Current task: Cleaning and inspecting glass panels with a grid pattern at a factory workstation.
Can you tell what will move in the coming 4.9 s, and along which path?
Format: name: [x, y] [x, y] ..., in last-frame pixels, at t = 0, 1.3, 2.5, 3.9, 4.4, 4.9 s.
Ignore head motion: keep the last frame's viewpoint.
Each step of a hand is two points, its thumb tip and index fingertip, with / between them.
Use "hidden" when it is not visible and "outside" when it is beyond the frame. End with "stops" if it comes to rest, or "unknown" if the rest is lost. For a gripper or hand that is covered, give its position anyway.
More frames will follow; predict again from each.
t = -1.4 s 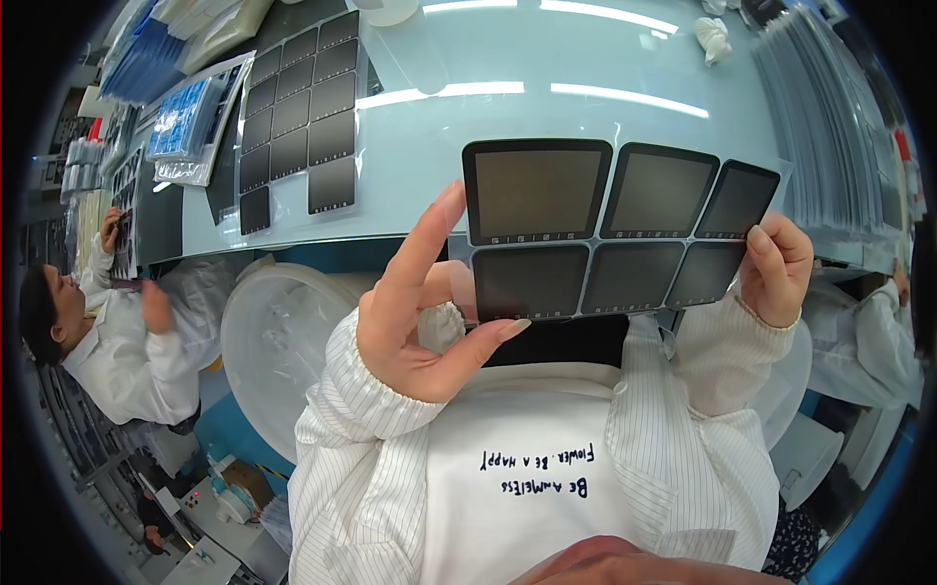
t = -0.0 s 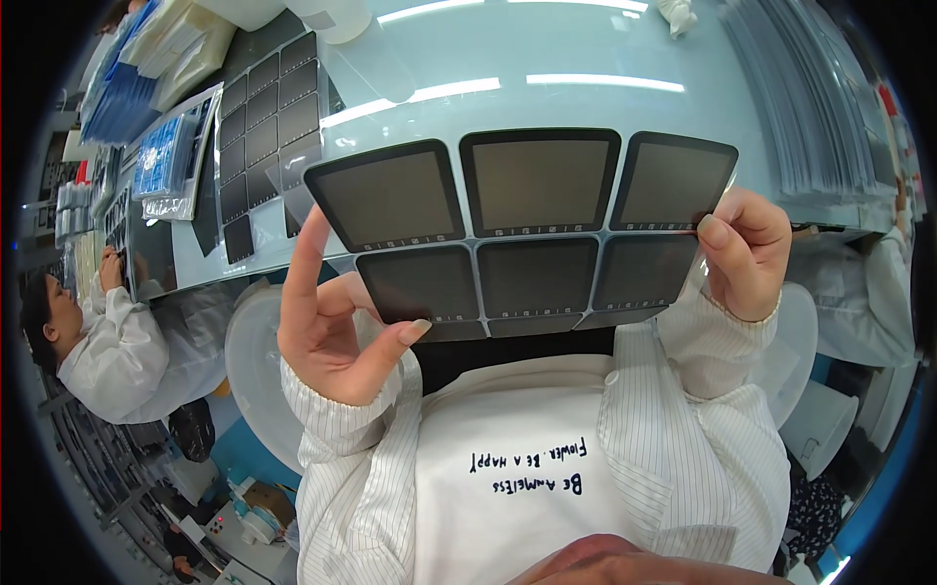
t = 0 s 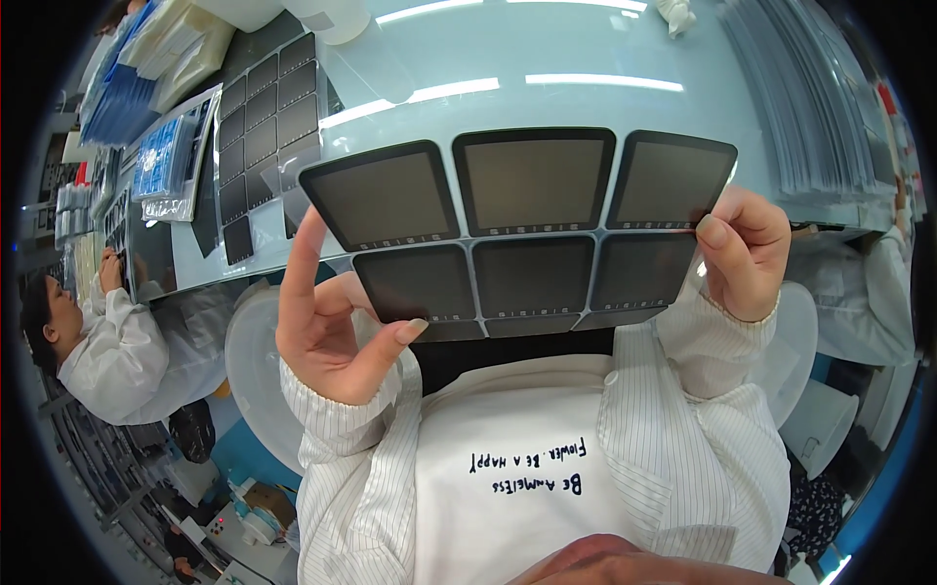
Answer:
clear sheet of black panels: [527, 314] [524, 286] [589, 261] [550, 196] [477, 193] [437, 189]
left hand: [411, 318]/[306, 204] [398, 318]/[374, 337] [460, 345]/[456, 334] [395, 321]/[401, 310] [333, 308]/[350, 297] [306, 310]/[320, 278]
right hand: [704, 227]/[703, 243] [738, 170]/[724, 126] [777, 135]/[761, 95] [821, 98]/[797, 45] [799, 88]/[768, 29] [776, 58]/outside

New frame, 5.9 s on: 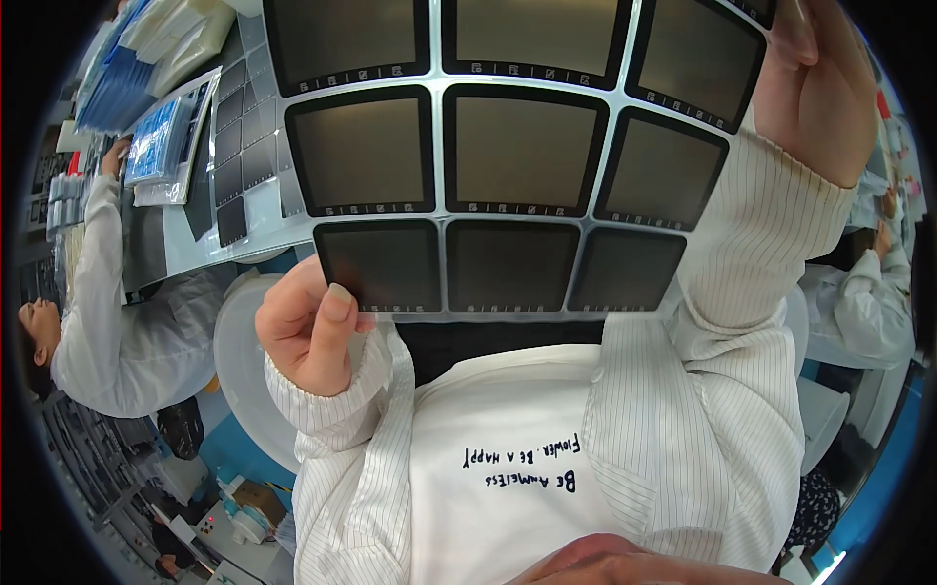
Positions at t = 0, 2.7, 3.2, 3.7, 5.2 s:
clear sheet of black panels: [530, 37] [592, 25] [639, 77] [642, 111] [531, 133]
left hand: [335, 291]/[351, 310] [423, 280]/[409, 251] [476, 330]/[483, 284] [493, 373]/[480, 319] [378, 244]/[421, 282]

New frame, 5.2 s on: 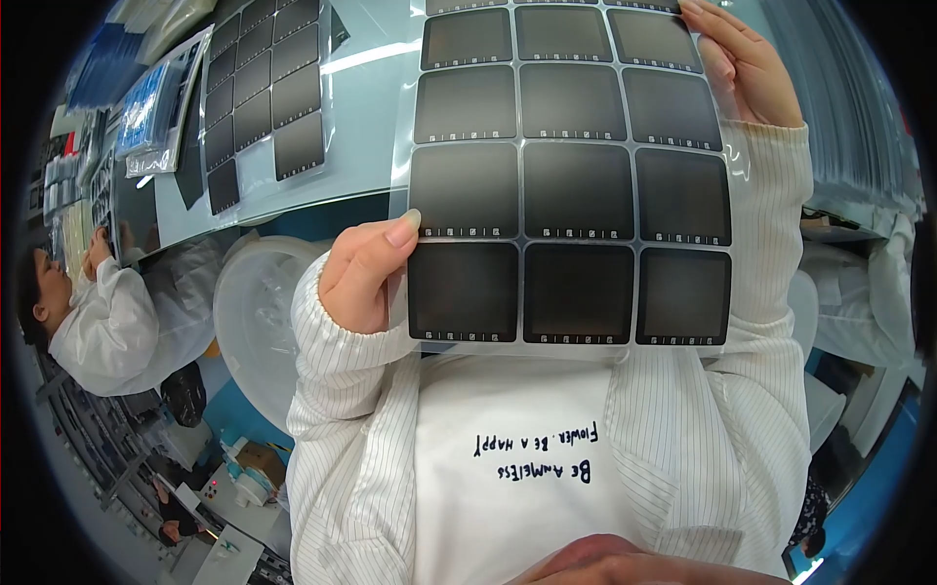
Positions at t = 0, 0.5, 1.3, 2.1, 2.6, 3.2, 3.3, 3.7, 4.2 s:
clear sheet of black panels: [571, 102] [563, 108] [551, 126] [552, 134] [538, 66] [535, 12] stops
left hand: [393, 220]/[441, 261] [389, 221]/[439, 256] [389, 248]/[403, 282] [410, 263]/[398, 288] [417, 182]/[395, 224] [412, 120]/[383, 133] [370, 109]/[349, 120] outside outside
right hand: [696, 12]/[680, 8] [692, 13]/[675, 10] [691, 13]/[675, 13] [716, 22]/[684, 2] outside outside outside outside outside

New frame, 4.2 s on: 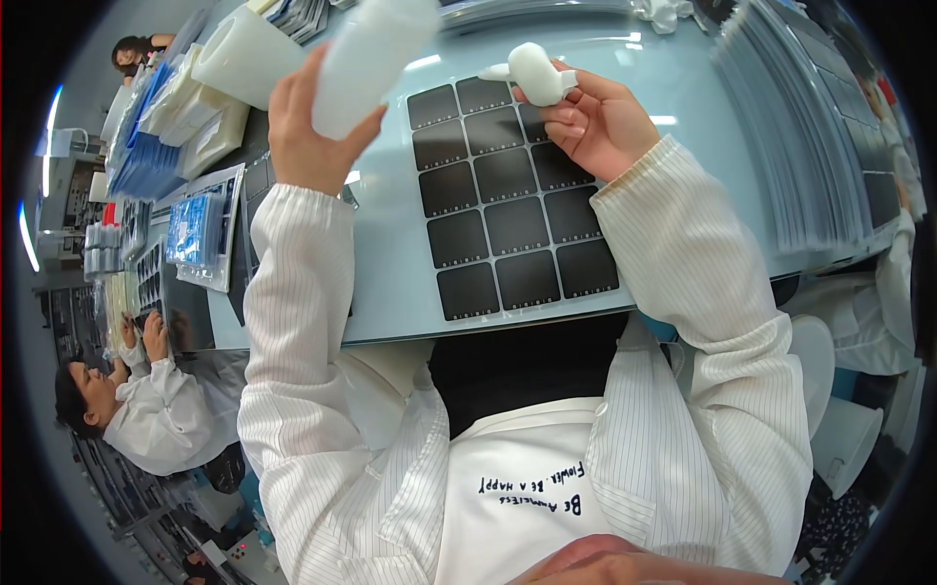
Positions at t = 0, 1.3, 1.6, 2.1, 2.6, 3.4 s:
crumpled white wiping cloth: [537, 75] [533, 88] [532, 86] [573, 83] [550, 97] [445, 223]
translucent plastic squeeze bottle: [366, 61] [378, 99] [377, 98] [350, 87] [321, 104] hidden
left hand: [373, 108]/[331, 46] [342, 121]/[372, 65] [347, 121]/[375, 66] [385, 82]/[338, 37] [326, 89]/[284, 71] [434, 297]/[410, 240]
right hand: [563, 66]/[531, 63] [553, 77]/[523, 67] [553, 73]/[521, 66] [597, 48]/[553, 25] [554, 46]/[544, 51] [473, 208]/[459, 177]

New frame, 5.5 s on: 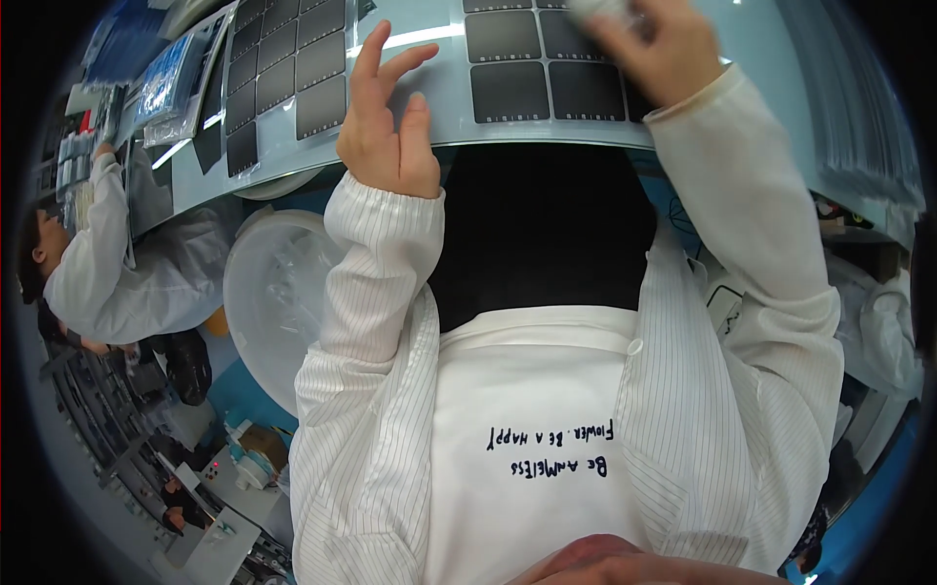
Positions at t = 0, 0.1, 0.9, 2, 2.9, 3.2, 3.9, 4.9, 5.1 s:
clear sheet of black panels: [571, 7] [571, 7] [571, 7] [571, 7] [581, 4] [571, 25] [591, 28] [582, 25] [582, 25]
crumpled white wiping cloth: [600, 10] [513, 106] [697, 76] [509, 104] [748, 69] [801, 69] outside [493, 13] outside
left hand: [409, 108]/[385, 33] [407, 99]/[382, 29] [401, 100]/[401, 37] [397, 116]/[416, 62] [479, 123]/[455, 39] [431, 140]/[416, 52] [447, 151]/[454, 144] [459, 188]/[468, 163] [466, 186]/[475, 161]
right hand: outside [557, 91]/[573, 55] [684, 80]/[705, 63] [531, 130]/[537, 92] [744, 89]/[759, 62] [795, 93]/[810, 62] [612, 2]/outside [529, 20]/outside outside

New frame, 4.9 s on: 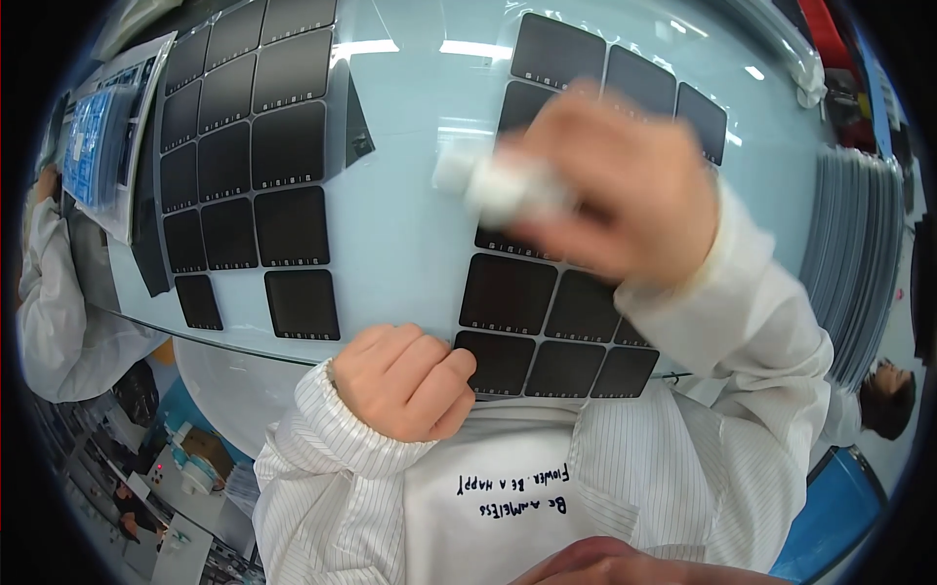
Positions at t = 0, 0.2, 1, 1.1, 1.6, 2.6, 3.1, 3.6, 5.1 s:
crumpled white wiping cloth: [507, 184] [563, 94] [494, 134] [493, 107] [704, 85] [620, 219] [581, 324] [660, 235] [579, 306]
left hand: [440, 370]/[452, 359] [446, 369]/[458, 358] [441, 364]/[456, 353] [439, 364]/[455, 352] [431, 363]/[453, 358] [420, 336]/[434, 335] [415, 325]/[426, 326] [416, 326]/[427, 326] [407, 326]/[420, 316]
right hand: [546, 200]/[527, 144] [585, 125]/[590, 78] [524, 131]/[521, 79] [528, 128]/[527, 78] [686, 106]/[700, 73] [637, 241]/[653, 201] [608, 309]/[615, 277] [655, 263]/[670, 231] [602, 312]/[603, 282]

